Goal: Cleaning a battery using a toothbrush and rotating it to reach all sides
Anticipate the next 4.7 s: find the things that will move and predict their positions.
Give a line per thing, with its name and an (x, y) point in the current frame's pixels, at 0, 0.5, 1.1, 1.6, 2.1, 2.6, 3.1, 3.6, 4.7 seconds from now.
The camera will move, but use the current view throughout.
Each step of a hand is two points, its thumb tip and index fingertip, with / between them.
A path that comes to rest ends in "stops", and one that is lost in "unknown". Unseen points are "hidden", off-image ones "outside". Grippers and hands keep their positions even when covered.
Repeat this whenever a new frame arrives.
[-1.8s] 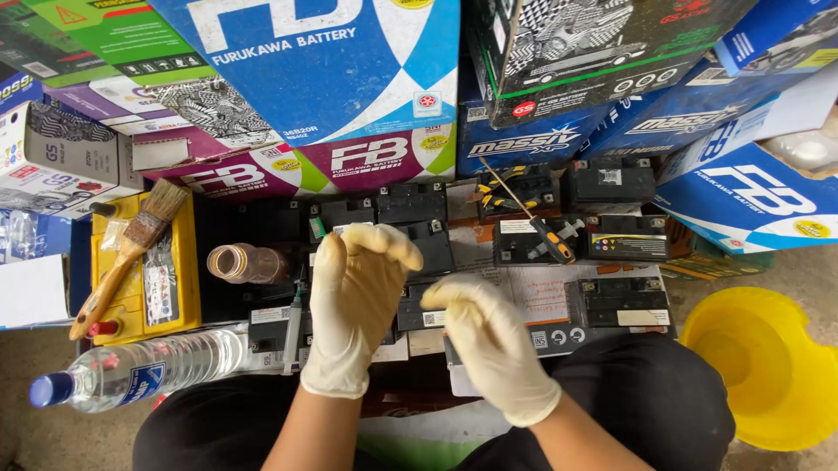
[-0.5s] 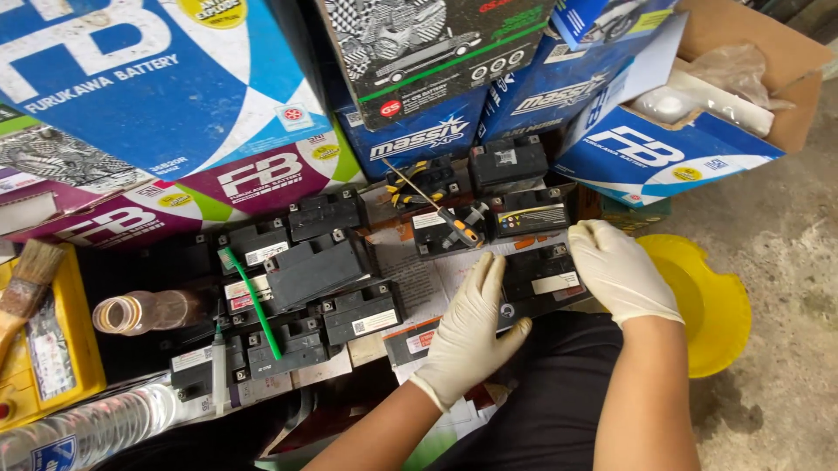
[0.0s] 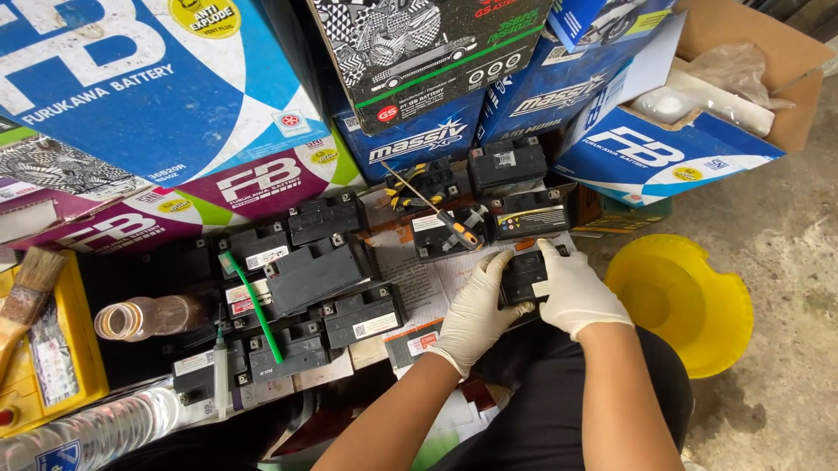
small black battery with white label: (538, 275) (521, 313) (312, 321) (286, 283) (302, 273) (325, 270) (319, 269) (290, 276) (285, 280)
green toothbrush: (254, 305) (254, 305) (254, 305) (254, 305) (254, 305) (264, 301) (262, 303) (170, 341) (307, 321)
left hand: (530, 309)/(512, 250) (513, 345)/(499, 285) (315, 375)/(259, 294) (274, 328)/(235, 256) (241, 344)/(208, 297) (298, 342)/(275, 310) (253, 347)/(244, 314) (192, 432)/(151, 417) (233, 293)/(254, 245)
right hand: (540, 303)/(542, 243) (527, 327)/(523, 279) (351, 343)/(319, 285) (324, 307)/(295, 239) (324, 309)/(320, 193) (336, 308)/(332, 235) (332, 304)/(324, 224) (351, 336)/(355, 223) (335, 375)/(316, 322)

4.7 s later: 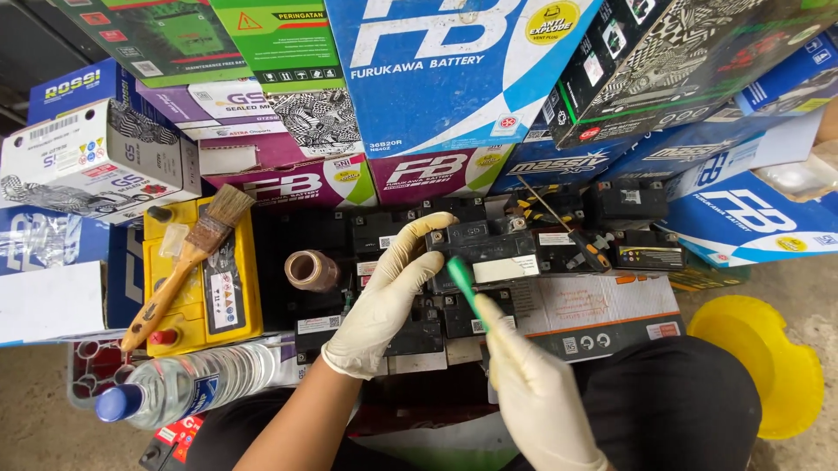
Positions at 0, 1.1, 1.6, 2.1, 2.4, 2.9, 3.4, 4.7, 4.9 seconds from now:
green toothbrush: (474, 298) (501, 299) (478, 346) (530, 294) (476, 300) (478, 306) (463, 310) (528, 299) (515, 302)
right hand: (491, 353)/(483, 300) (516, 344)/(510, 293) (494, 390)/(494, 344) (536, 339)/(534, 299) (477, 349)/(475, 309) (489, 336)/(484, 309) (487, 322)/(465, 311) (543, 311)/(523, 304) (530, 310)/(505, 306)

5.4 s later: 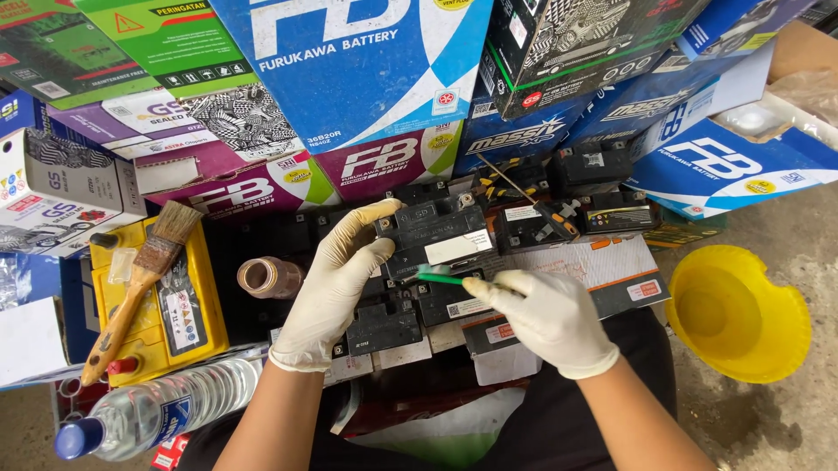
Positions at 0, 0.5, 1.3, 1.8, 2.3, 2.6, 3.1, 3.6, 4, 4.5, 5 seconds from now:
green toothbrush: (461, 281) (450, 285) (453, 288) (456, 287) (460, 288) (493, 278) (519, 270) (541, 259) (454, 258) (419, 249) (419, 243)
right hand: (496, 285)/(481, 290) (490, 286)/(465, 283) (491, 296)/(474, 298) (493, 290)/(475, 292) (501, 285)/(478, 284) (527, 282)/(512, 283) (553, 270)/(530, 267) (567, 283)/(558, 263) (482, 316)/(464, 261) (448, 295)/(427, 249) (454, 291)/(423, 244)

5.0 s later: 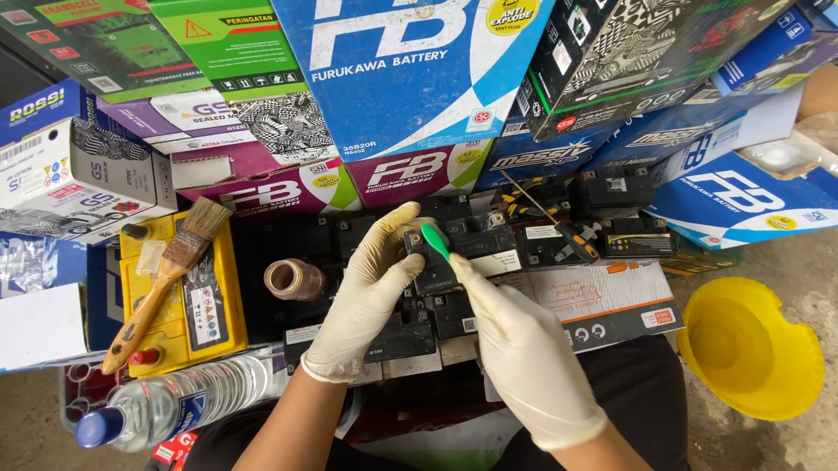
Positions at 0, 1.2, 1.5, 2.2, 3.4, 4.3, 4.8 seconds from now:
green toothbrush: (449, 258) (449, 281) (426, 265) (476, 268) (511, 258) (488, 222) (486, 220)
left hand: (420, 257)/(418, 208) (417, 265)/(401, 218) (412, 268)/(404, 225) (422, 262)/(417, 219) (425, 263)/(426, 226) stops
right hand: (480, 308)/(454, 259) (491, 336)/(457, 282) (460, 312)/(433, 264) (506, 324)/(487, 275) (538, 316)/(522, 261) (534, 263)/(492, 220) (532, 260)/(484, 213)

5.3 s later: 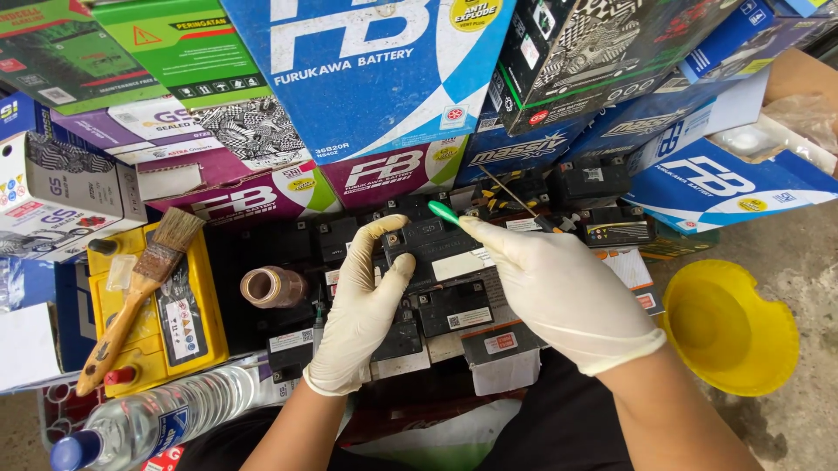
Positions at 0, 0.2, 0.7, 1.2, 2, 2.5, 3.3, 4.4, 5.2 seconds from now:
green toothbrush: (461, 222) (489, 209) (474, 223) (484, 213) (486, 208) (495, 205) (478, 209) (476, 259) (434, 302)
left hand: (405, 261)/(404, 222) (402, 264)/(403, 225) (402, 263)/(404, 224) (412, 262)/(405, 226) (408, 263)/(408, 226) (409, 267)/(409, 227) (411, 265)/(410, 227) (391, 265)/(394, 221) (385, 263)/(404, 221)
right hand: (506, 255)/(458, 215) (544, 257)/(495, 206) (512, 261)/(479, 220) (515, 228)/(487, 210) (513, 199)/(485, 203) (526, 196)/(498, 207) (508, 204)/(473, 206) (506, 301)/(487, 258) (467, 331)/(444, 299)

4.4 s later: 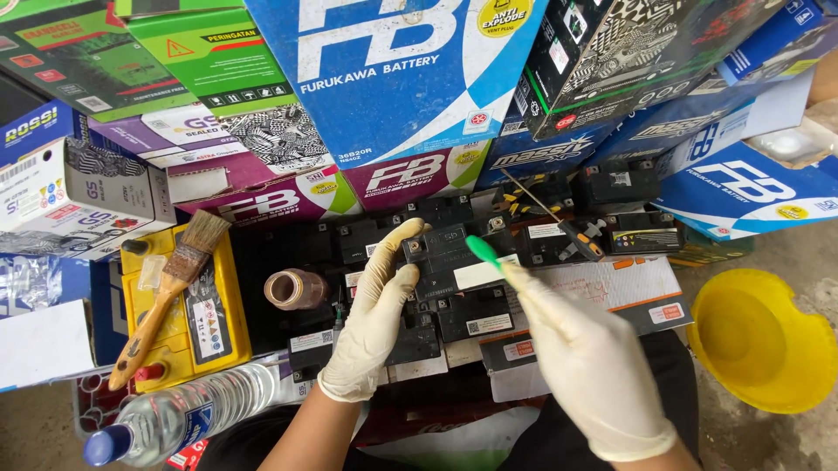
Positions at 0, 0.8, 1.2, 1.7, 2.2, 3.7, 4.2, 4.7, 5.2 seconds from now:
green toothbrush: (499, 266) (456, 308) (442, 314) (448, 325) (457, 318) (452, 308) (455, 310) (472, 304) (539, 287)
right hand: (529, 309)/(511, 265) (488, 339)/(466, 306) (474, 333)/(452, 314) (485, 338)/(459, 322) (494, 330)/(465, 313) (484, 311)/(468, 301) (496, 309)/(475, 299) (509, 306)/(484, 296) (583, 281)/(552, 279)

